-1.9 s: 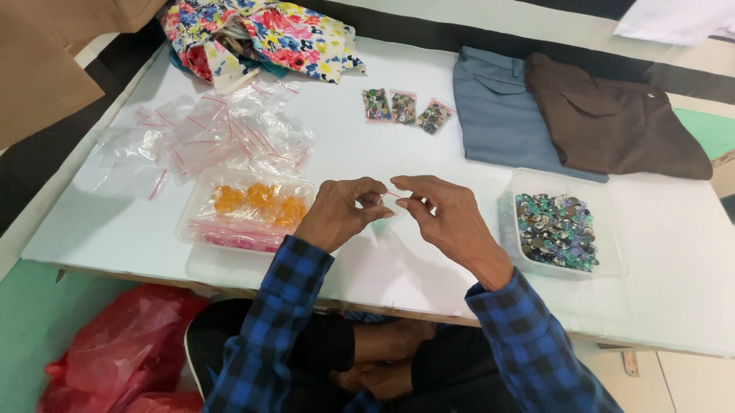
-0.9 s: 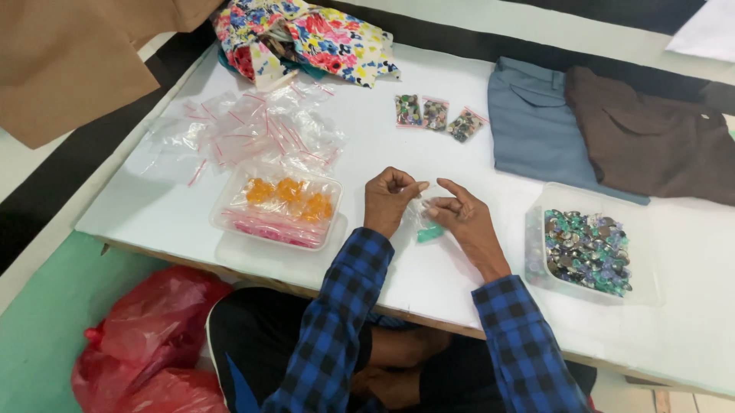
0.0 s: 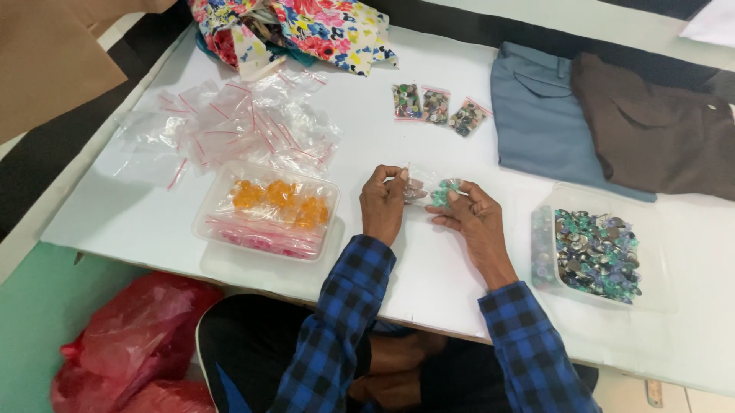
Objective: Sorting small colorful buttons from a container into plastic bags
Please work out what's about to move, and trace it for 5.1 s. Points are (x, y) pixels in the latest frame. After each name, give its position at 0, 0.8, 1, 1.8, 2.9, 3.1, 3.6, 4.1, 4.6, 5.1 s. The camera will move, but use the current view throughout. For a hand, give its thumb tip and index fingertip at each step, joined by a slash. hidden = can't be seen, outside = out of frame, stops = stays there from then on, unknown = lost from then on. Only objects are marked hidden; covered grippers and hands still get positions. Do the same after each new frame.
zip bag of teal buttons: (434, 190) (437, 194) (334, 187) (245, 192) (254, 190) stops
left hand: (409, 171)/(413, 176) (402, 210)/(395, 211) (279, 216)/(279, 226) (242, 215)/(236, 211) (266, 203)/(257, 193) (395, 207)/(401, 196) (561, 218)/(588, 205) (573, 225)/(589, 206) (576, 221)/(578, 222) (584, 208)/(597, 209)
right hand: (450, 195)/(449, 188) (451, 191)/(462, 180) (347, 175)/(354, 161) (266, 211)/(245, 191) (334, 165)/(330, 147) (448, 158)/(438, 147) (576, 223)/(579, 228) (616, 220)/(598, 220) (609, 230)/(596, 216) (595, 233)/(593, 232)

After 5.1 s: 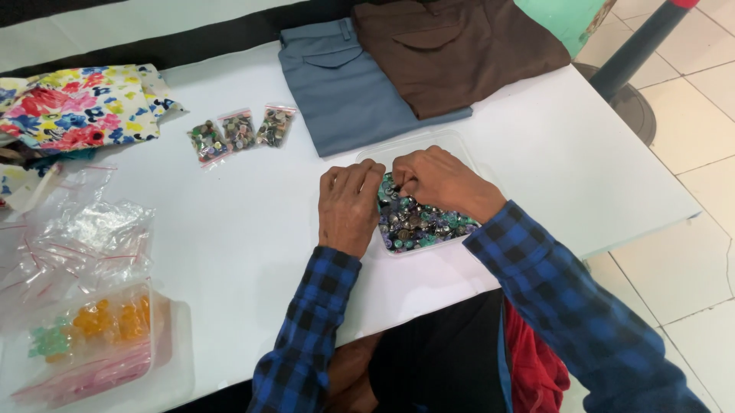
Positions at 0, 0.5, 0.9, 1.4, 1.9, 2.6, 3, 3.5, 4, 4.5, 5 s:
bunch of loose teal buttons: hidden hidden hidden hidden hidden (291, 238) (295, 241) (298, 244) (301, 251) stops
left hand: (375, 175)/(382, 172) (365, 173)/(368, 170) (368, 174)/(373, 169) (366, 176)/(371, 161) (382, 173)/(386, 168) (288, 242)/(289, 231) (291, 247)/(286, 230) (293, 256)/(287, 227) (329, 233)/(328, 216) (373, 192)/(377, 184) (373, 191)/(382, 175)
right hand: (406, 187)/(406, 187) (393, 193)/(398, 189) (398, 175)/(397, 179) (388, 188)/(386, 186) (393, 169)/(386, 167) (297, 241)/(291, 236) (299, 248)/(289, 229) (299, 253)/(285, 231) (397, 193)/(381, 186) (403, 187)/(404, 186) (407, 189)/(403, 190)

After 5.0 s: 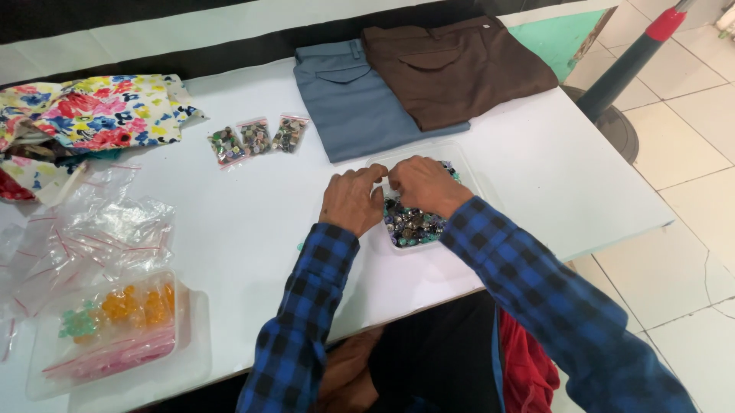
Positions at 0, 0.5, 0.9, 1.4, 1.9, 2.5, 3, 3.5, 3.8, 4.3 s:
left hand: (375, 190)/(383, 176) (392, 179)/(394, 187) (399, 183)/(398, 191) (397, 173)/(396, 186) (383, 185)/(385, 188) (384, 181)/(386, 178) (328, 202)/(324, 193) (298, 266)/(297, 255) (300, 269)/(293, 255) (298, 268)/(288, 248)
right hand: (405, 190)/(402, 191) (429, 185)/(428, 187) (426, 181)/(423, 187) (424, 175)/(419, 176) (411, 197)/(407, 204) (411, 194)/(405, 191) (350, 207)/(343, 196) (312, 259)/(304, 253) (317, 262)/(307, 242) (318, 261)/(311, 235)

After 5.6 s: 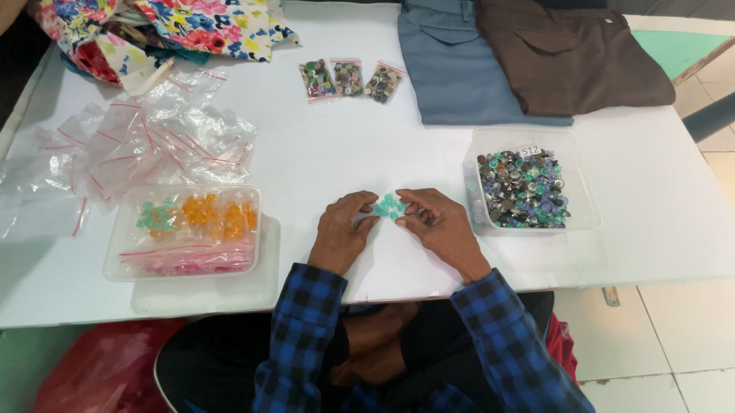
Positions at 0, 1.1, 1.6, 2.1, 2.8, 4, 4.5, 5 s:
left hand: (373, 219)/(376, 200) (381, 219)/(383, 201) (483, 172)/(502, 165) (482, 159)/(486, 164) (496, 160)/(512, 142) (372, 225)/(371, 205) (324, 208)/(321, 188) (272, 189)/(261, 174)
right hand: (399, 221)/(399, 191) (406, 217)/(408, 191) (516, 167)/(508, 162) (523, 179)/(519, 174) (534, 154)/(528, 146) (382, 227)/(379, 200) (369, 214)/(367, 196) (214, 150)/(202, 125)

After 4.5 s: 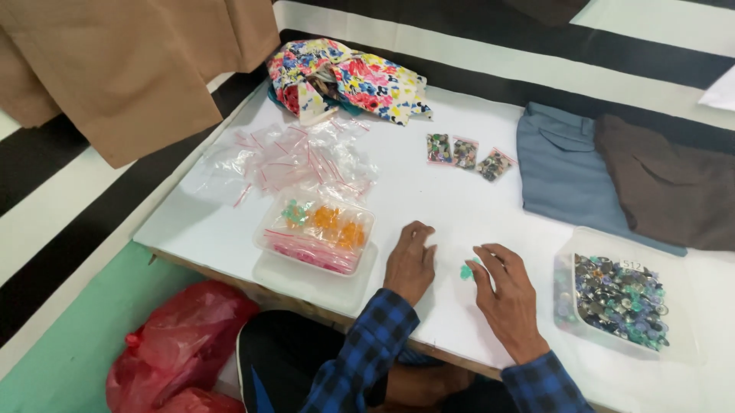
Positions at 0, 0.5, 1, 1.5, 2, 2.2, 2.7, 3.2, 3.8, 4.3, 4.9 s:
clear zip bag with red seal: hidden hidden (356, 178) (423, 169) (478, 198) (479, 208) (491, 207) (506, 206) (479, 221) (488, 241) (478, 257)
left hand: (429, 248)/(433, 231) (396, 219)/(390, 205) (394, 220)/(385, 202) (428, 220)/(403, 203) (450, 211)/(451, 203) (455, 203)/(463, 188) (466, 218)/(449, 188) (494, 216)/(494, 211) (465, 210)/(477, 192) (473, 253)/(482, 242) (465, 252)/(465, 252)
right hand: (473, 264)/(476, 249) (359, 177)/(357, 157) (368, 173)/(361, 171) (435, 166)/(430, 161) (523, 203)/(514, 188) (508, 212)/(504, 202) (516, 220)/(513, 217) (499, 225)/(492, 217) (508, 231)/(493, 228) (510, 257)/(498, 253) (476, 272)/(484, 235)

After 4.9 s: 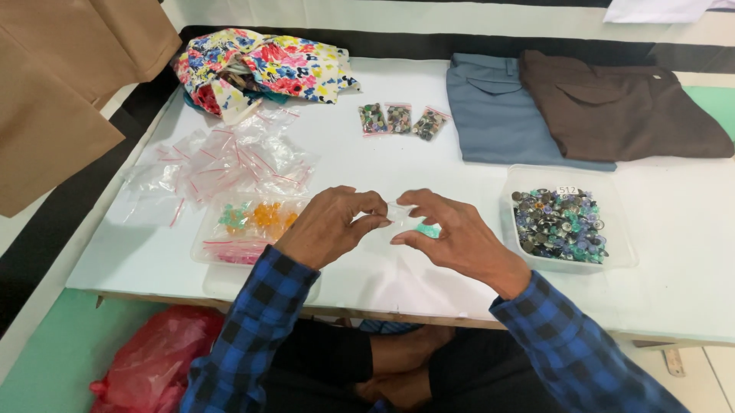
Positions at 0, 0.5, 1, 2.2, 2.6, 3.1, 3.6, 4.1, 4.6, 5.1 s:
clear zip bag with red seal: (396, 221) (387, 229) (397, 213) (390, 234) (392, 239) (382, 231) (384, 231) (392, 232) (386, 231) (391, 232)
left hand: (384, 220)/(383, 219) (375, 219)/(379, 215) (388, 203)/(390, 199) (382, 228)/(382, 222) (386, 229)/(386, 221) (374, 225)/(376, 216) (382, 228)/(384, 220) (390, 228)/(386, 221) (379, 227)/(380, 219) (387, 225)/(388, 219)
right hand: (396, 237)/(397, 198) (392, 229)/(392, 184) (389, 236)/(389, 208) (439, 223)/(432, 216) (406, 218)/(396, 211) (432, 241)/(428, 226) (438, 232)/(433, 230) (405, 219)/(393, 207) (428, 231)/(417, 227) (405, 218)/(396, 206)

